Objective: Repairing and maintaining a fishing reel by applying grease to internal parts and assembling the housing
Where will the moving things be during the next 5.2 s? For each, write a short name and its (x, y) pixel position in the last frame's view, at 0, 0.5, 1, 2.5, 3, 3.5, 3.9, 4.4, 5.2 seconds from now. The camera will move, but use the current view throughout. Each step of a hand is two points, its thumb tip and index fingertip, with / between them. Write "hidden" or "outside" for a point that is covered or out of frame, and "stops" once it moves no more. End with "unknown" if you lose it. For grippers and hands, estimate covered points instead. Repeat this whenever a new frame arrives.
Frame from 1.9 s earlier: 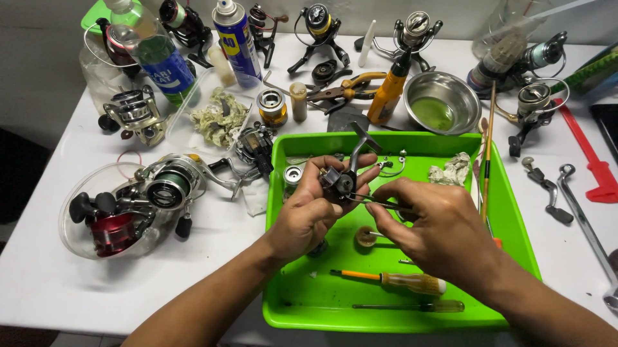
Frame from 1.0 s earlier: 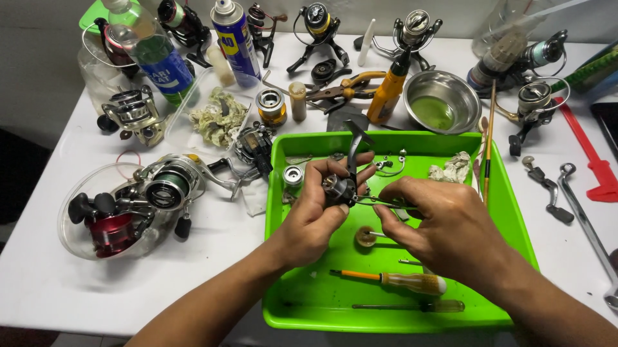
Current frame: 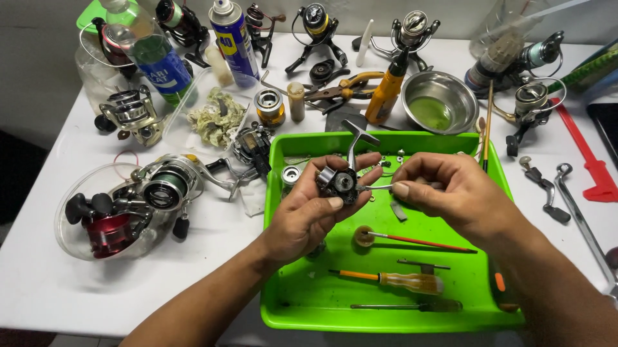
metal tweezers: (386, 187) (388, 195) (388, 199) (376, 200) (372, 205) (375, 207) (377, 209) stops
right hand: (393, 191)/(395, 191) (387, 204)/(389, 201) (385, 208)/(390, 205) (369, 208)/(375, 199) (362, 212)/(371, 201) (366, 214)/(375, 203) (368, 214)/(378, 202) (365, 221)/(375, 212) (365, 223)/(367, 205)

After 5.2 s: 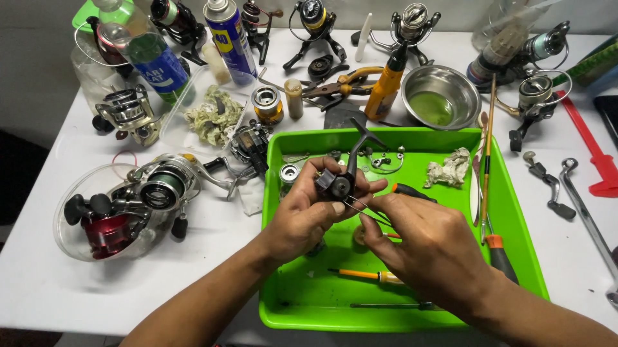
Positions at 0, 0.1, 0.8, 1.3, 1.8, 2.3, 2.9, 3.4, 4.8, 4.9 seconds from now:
left hand: (343, 207)/(342, 175) (341, 205)/(341, 174) (342, 205)/(343, 179) (338, 216)/(343, 182) (338, 216)/(342, 181) (340, 214)/(342, 184) (341, 221)/(347, 182) (345, 209)/(346, 181) (331, 227)/(345, 180) (337, 220)/(347, 182)
right hand: (363, 222)/(365, 204) (365, 223)/(363, 206) (364, 223)/(359, 198) (364, 227)/(363, 211) (368, 227)/(374, 207) (368, 225)/(367, 209) (366, 226)/(367, 210) (366, 229)/(365, 210) (373, 223)/(379, 215) (372, 227)/(369, 211)

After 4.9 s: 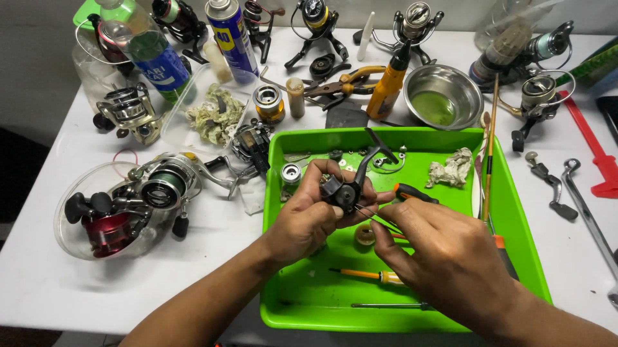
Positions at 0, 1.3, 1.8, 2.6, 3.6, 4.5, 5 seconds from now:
dark fishing reel body: (344, 192) (352, 215) (438, 151) (488, 131) (390, 187) (364, 194) (366, 195)
metal tweezers: (381, 220) (425, 227) stops
left hand: (339, 220)/(350, 182) (343, 180)/(359, 195) (362, 173)/(372, 161) (446, 173)/(446, 180) (367, 177)/(398, 160) (350, 176)/(371, 160) (347, 191)/(364, 168)
right hand: (375, 227)/(372, 211) (419, 203)/(420, 197) (507, 125)/(493, 156) (570, 110)/(546, 136) (446, 153)/(421, 197) (425, 186)/(420, 216) (427, 185)/(427, 216)

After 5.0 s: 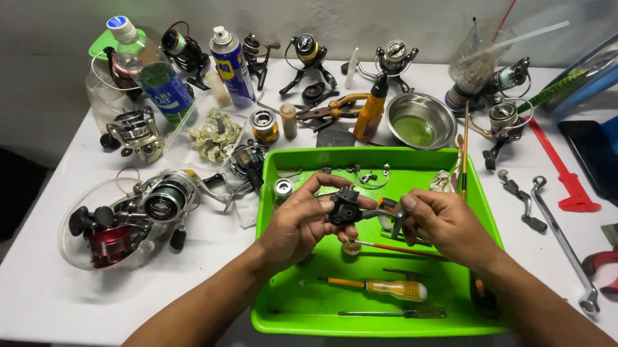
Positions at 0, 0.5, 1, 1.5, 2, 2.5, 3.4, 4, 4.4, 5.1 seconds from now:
dark fishing reel body: (348, 209) (353, 214) (354, 218) (354, 220) (350, 210) (350, 211) (340, 206) (342, 214) (346, 219) (347, 224)
left hand: (329, 204)/(346, 184) (337, 224)/(349, 190) (340, 229)/(355, 195) (339, 232)/(355, 198) (335, 215)/(345, 185) (335, 222)/(347, 185) (350, 213)/(347, 182) (355, 225)/(354, 192) (360, 230)/(362, 197) (357, 234)/(358, 202)
right hand: (403, 200)/(404, 229) (404, 192)/(402, 220) (405, 190)/(401, 219) (402, 192)/(402, 223) (402, 194)/(402, 227) (401, 196)/(403, 231) (390, 252)/(373, 247) (411, 202)/(395, 238) (407, 204)/(385, 195) (390, 211)/(382, 206)

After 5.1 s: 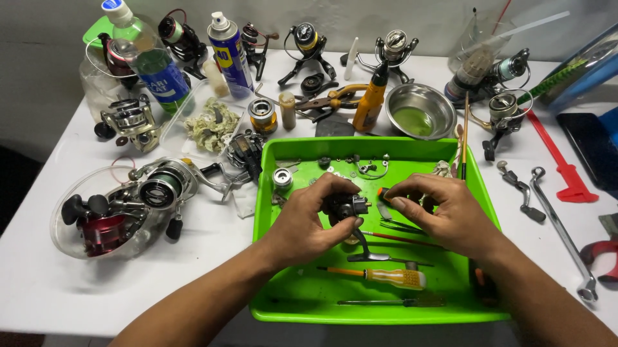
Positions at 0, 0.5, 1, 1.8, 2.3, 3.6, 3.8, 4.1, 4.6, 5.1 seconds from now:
dark fishing reel body: (347, 211) (343, 206) (333, 193) (339, 196) (351, 202) (303, 151) (306, 153) (287, 137) (268, 123) (246, 116)
left hand: (357, 221)/(359, 189) (354, 215)/(350, 185) (344, 200)/(337, 172) (350, 204)/(335, 169) (336, 185)/(340, 177) (284, 149)/(291, 139) (287, 150)/(294, 140) (268, 139)/(269, 126) (260, 136)/(250, 113) (232, 125)/(222, 104)
right hand: (390, 199)/(382, 194) (400, 188)/(393, 196) (406, 181)/(400, 193) (388, 220)/(379, 209) (404, 199)/(390, 181) (467, 144)/(459, 141) (465, 147)/(458, 143) (449, 154)/(440, 150) (451, 152)/(442, 148) (431, 206)/(429, 185)

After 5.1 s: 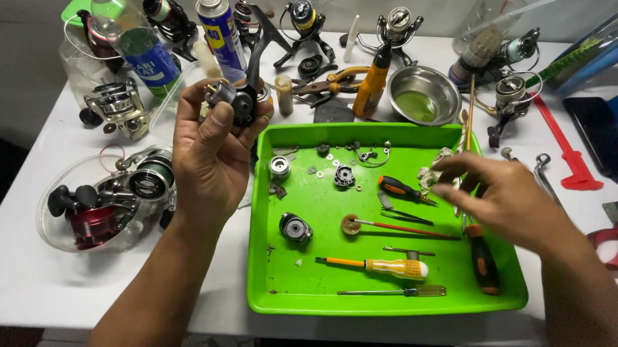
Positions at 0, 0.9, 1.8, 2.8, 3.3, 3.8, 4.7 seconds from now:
dark fishing reel body: (239, 101) (291, 151) (321, 175) (325, 175) (327, 178) (297, 157) (279, 144)
thin metal reel shaft: (408, 252) (408, 252) (367, 212) (375, 221) (387, 186) (357, 166) (342, 152)
red-handled paintbrush: (404, 229) (404, 229) (404, 229) (404, 229) (404, 229) (404, 229) (432, 225)
left hand: (224, 111)/(213, 88) (286, 150)/(277, 137) (346, 196)/(327, 147) (352, 200)/(329, 148) (352, 200)/(334, 150) (324, 172)/(300, 126) (309, 158)/(280, 113)
right hand: (435, 195)/(432, 174) (427, 254)/(435, 247) (392, 228)/(392, 231) (372, 213)/(376, 214) (382, 196)/(377, 191) (401, 181)/(398, 180) (425, 220)/(414, 222)

